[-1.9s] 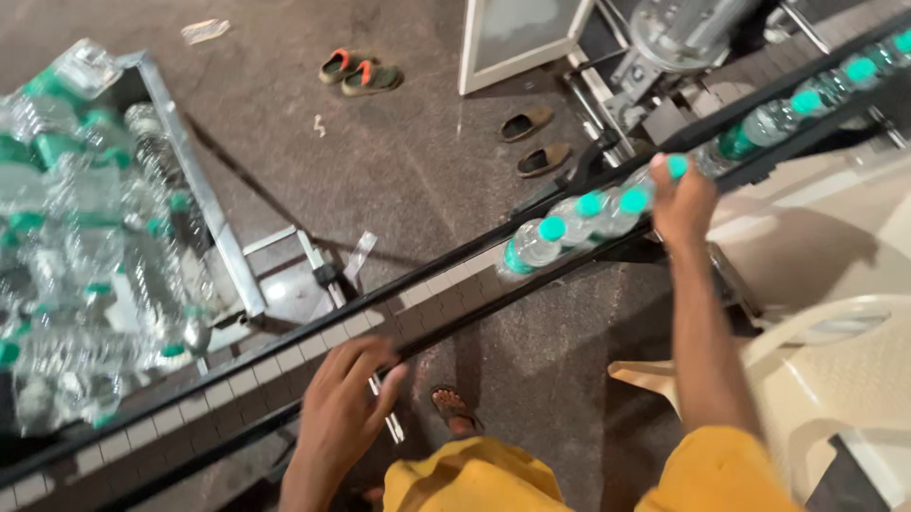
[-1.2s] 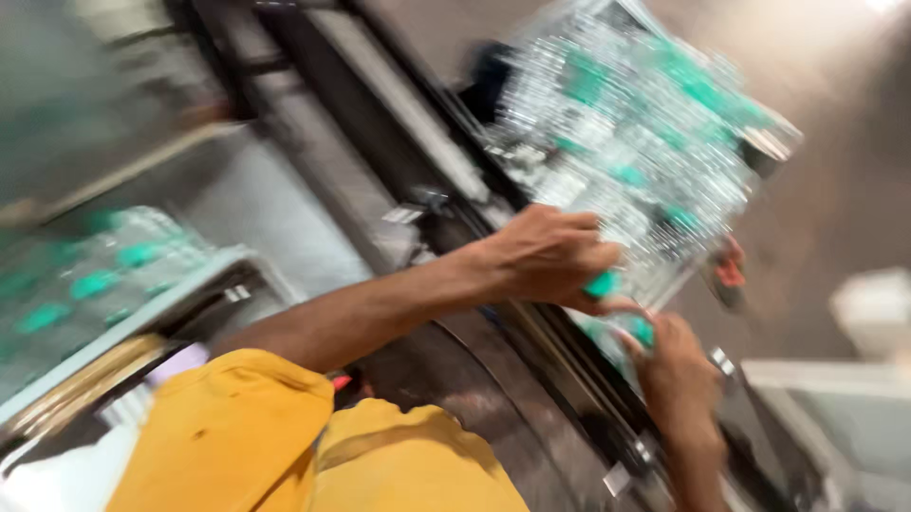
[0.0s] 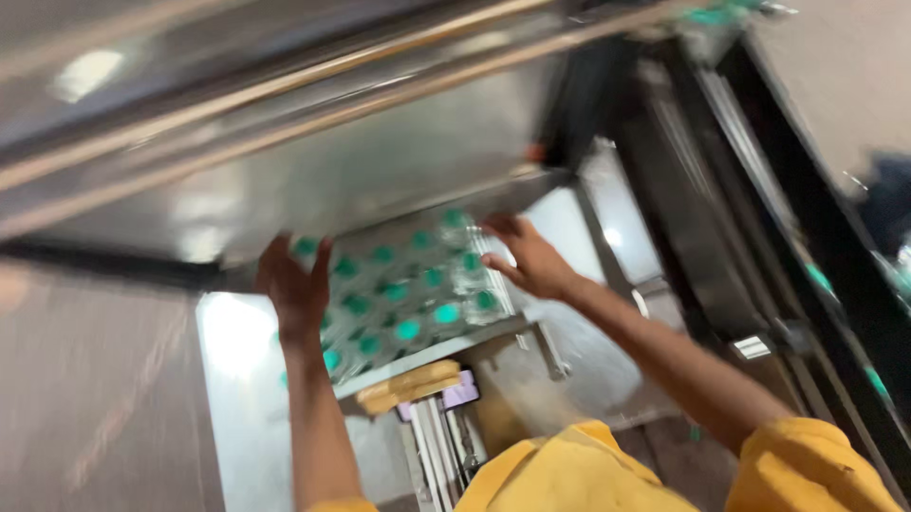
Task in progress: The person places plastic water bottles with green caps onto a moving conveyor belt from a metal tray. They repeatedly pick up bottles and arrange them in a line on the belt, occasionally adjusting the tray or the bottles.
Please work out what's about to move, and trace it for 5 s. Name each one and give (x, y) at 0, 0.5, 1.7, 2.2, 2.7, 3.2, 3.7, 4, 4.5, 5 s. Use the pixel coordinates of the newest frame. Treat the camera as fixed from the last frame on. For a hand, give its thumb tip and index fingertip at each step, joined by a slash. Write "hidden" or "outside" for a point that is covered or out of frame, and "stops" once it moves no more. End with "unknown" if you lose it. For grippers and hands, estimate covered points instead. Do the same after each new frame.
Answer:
pair of green-capped water bottles: (296, 263) hidden hidden (230, 337) (230, 337) (230, 337) (230, 337) (230, 337) (230, 337) hidden
pair of green-capped water bottles: hidden outside outside outside (290, 320) (308, 296) (308, 296) (308, 296) (308, 296) hidden
pair of green-capped water bottles: hidden outside outside outside (412, 248) (395, 240) (395, 240) (395, 240) (395, 240) hidden
grey metal pusher plate: (427, 354) (427, 354) (427, 354) (427, 354) (427, 354) (427, 354) (427, 354) (427, 354) (342, 345) (323, 221)
left hand: (328, 241)/(288, 236) (614, 228)/(602, 216) outside outside (319, 296)/(296, 289) (316, 419)/(268, 411) (254, 473)/(252, 456) (239, 474)/(261, 463) (276, 383)/(252, 363) (399, 312)/(361, 280)
right hand: (485, 265)/(482, 228) outside outside outside (456, 250)/(463, 218) (450, 274)/(455, 263) (608, 427)/(594, 448) (614, 452)/(600, 463) (621, 442)/(609, 461) (611, 449)/(606, 469)

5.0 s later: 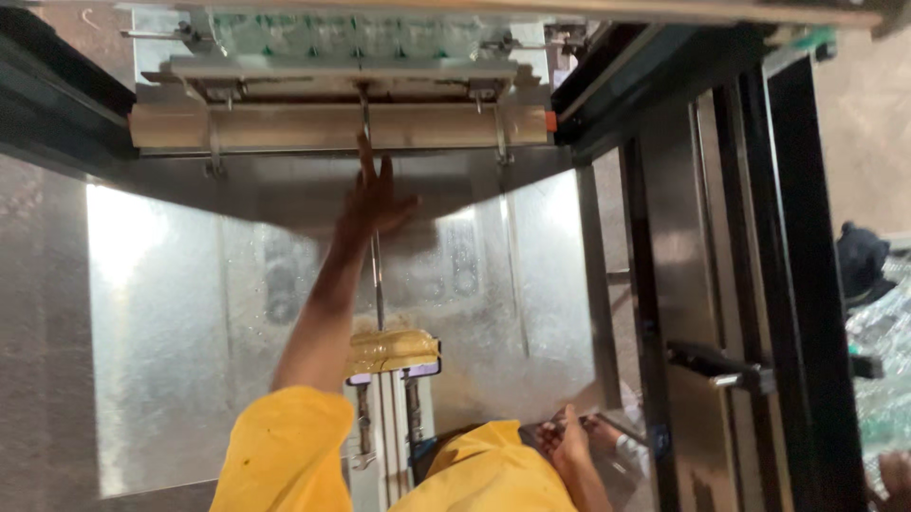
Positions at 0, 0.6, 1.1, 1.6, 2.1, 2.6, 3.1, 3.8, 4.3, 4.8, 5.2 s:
pair of green-capped water bottles: hidden hidden hidden outside outside (550, 352) (301, 319) (276, 306) (290, 307) stops
pair of green-capped water bottles: hidden hidden hidden outside outside outside (370, 308) (385, 300) stops
left hand: (420, 202)/(383, 156) (628, 510)/(621, 478) outside outside outside (571, 349)/(523, 325) (331, 313)/(298, 309) (245, 279)/(251, 278) (160, 197)/(199, 181) unknown
right hand: (571, 394)/(559, 410) outside outside outside outside (819, 462)/(853, 449) (360, 329)/(356, 291) (454, 324)/(460, 309) (452, 333)/(461, 299) (450, 344)/(461, 306) (432, 415)/(426, 381)

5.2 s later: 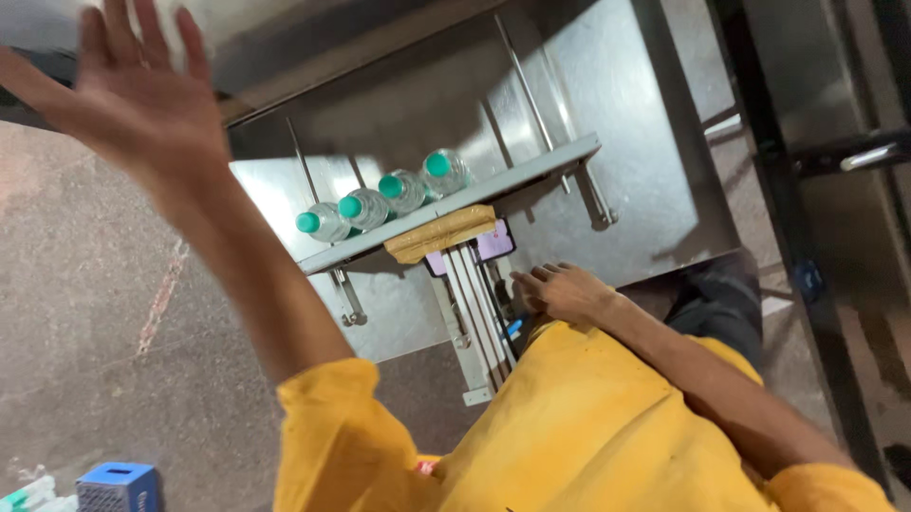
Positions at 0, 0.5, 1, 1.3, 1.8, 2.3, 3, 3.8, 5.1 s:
left hand: (13, 81)/(92, 0) (507, 289)/(496, 273) (546, 341)/(534, 321) (540, 341)/(532, 325) (538, 342)/(532, 328) (538, 343)/(530, 326) (540, 344)/(526, 325) (536, 342)/(523, 335) outside
right hand: (532, 299)/(516, 269) (525, 301)/(505, 264) (538, 299)/(530, 260) (535, 299)/(525, 264) (531, 292)/(528, 249) (530, 286)/(537, 236) (522, 284)/(517, 244) (517, 287)/(501, 254) outside

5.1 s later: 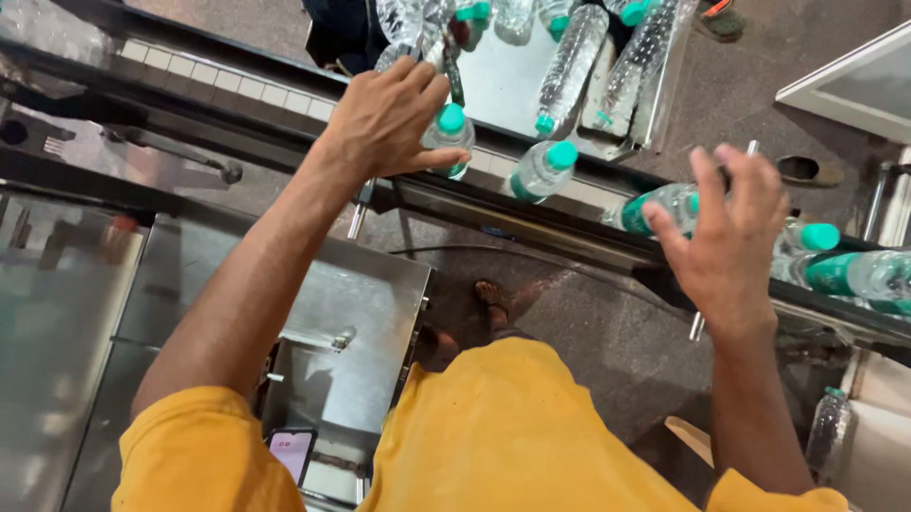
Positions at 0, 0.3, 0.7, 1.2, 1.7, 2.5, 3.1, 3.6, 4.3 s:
pair of green-capped water bottles: (434, 125) (390, 181) (63, 505) outside hidden hidden outside stops
pair of green-capped water bottles: (598, 192) (537, 183) (382, 147) (239, 428) hidden hidden (231, 478) stops
pair of green-capped water bottles: hidden hidden hidden hidden (609, 170) (446, 231) outside hidden hidden
pair of green-capped water bottles: hidden hidden hidden hidden (779, 234) (720, 188) (215, 443) hidden hidden
left hand: (468, 152)/(425, 102) (413, 157)/(351, 151) (145, 405)/(110, 444) outside (454, 236)/(428, 199) (431, 203)/(360, 201) (259, 470)/(237, 490) (356, 380)/(333, 382) (708, 235)/(669, 178)
right hand: (636, 213)/(674, 161) (554, 195)/(569, 143) (384, 167)/(365, 140) (240, 451)/(218, 431) (428, 346)/(427, 323) (672, 159)/(681, 128) (242, 409)/(229, 391) (364, 321)/(356, 298) (813, 217)/(836, 203)

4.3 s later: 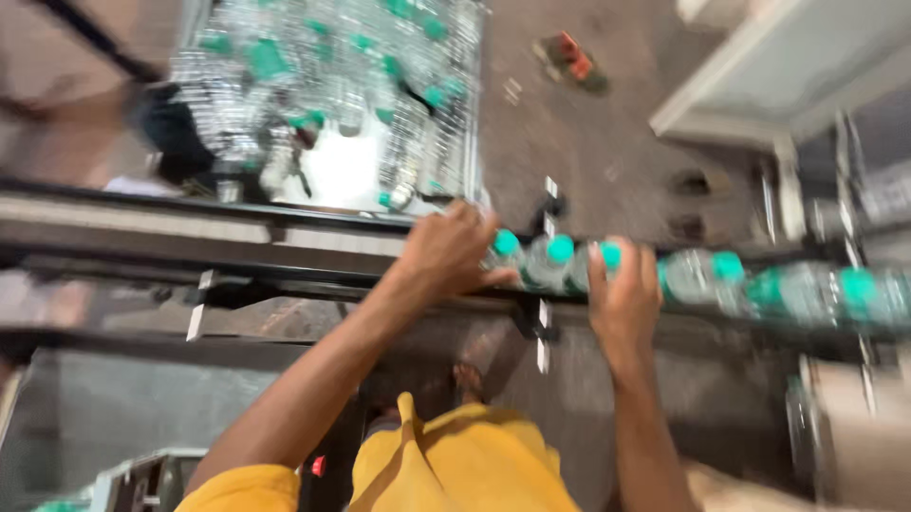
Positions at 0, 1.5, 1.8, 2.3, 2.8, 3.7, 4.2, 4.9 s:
pair of green-capped water bottles: (481, 256) outside outside stops
pair of green-capped water bottles: (575, 266) outside outside stops
left hand: (515, 278)/(481, 229) outside outside outside outside outside outside outside
right hand: (595, 256)/(616, 243) outside outside outside (267, 504)/outside (260, 508)/outside outside/(220, 509) outside

